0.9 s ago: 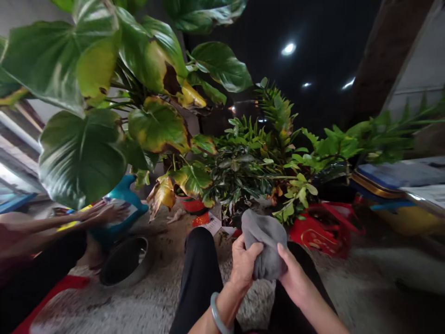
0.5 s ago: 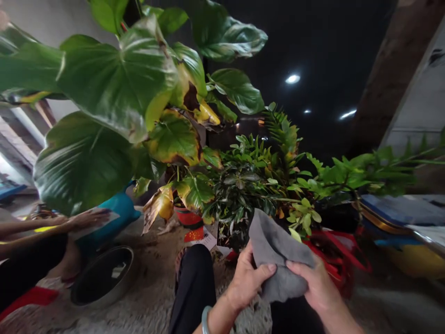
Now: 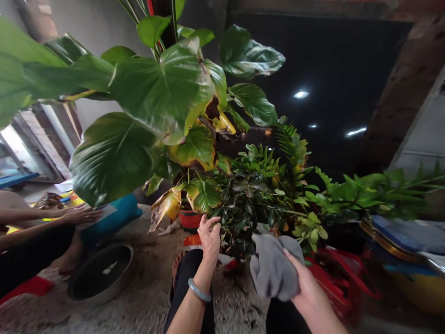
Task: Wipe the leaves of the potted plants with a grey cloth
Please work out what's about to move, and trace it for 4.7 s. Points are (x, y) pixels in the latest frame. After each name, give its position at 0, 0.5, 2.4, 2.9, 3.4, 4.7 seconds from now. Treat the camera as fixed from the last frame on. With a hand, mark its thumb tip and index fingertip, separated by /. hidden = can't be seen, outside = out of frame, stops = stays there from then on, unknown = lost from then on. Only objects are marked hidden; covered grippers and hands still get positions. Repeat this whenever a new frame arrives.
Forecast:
grey cloth: (276, 265) (258, 258) (220, 204) (232, 207) (287, 213) (285, 219)
right hand: (284, 240)/(283, 240) (270, 239)/(266, 240) (234, 215)/(236, 207) (242, 218)/(245, 209) (298, 211)/(296, 205) (292, 221)/(293, 222)

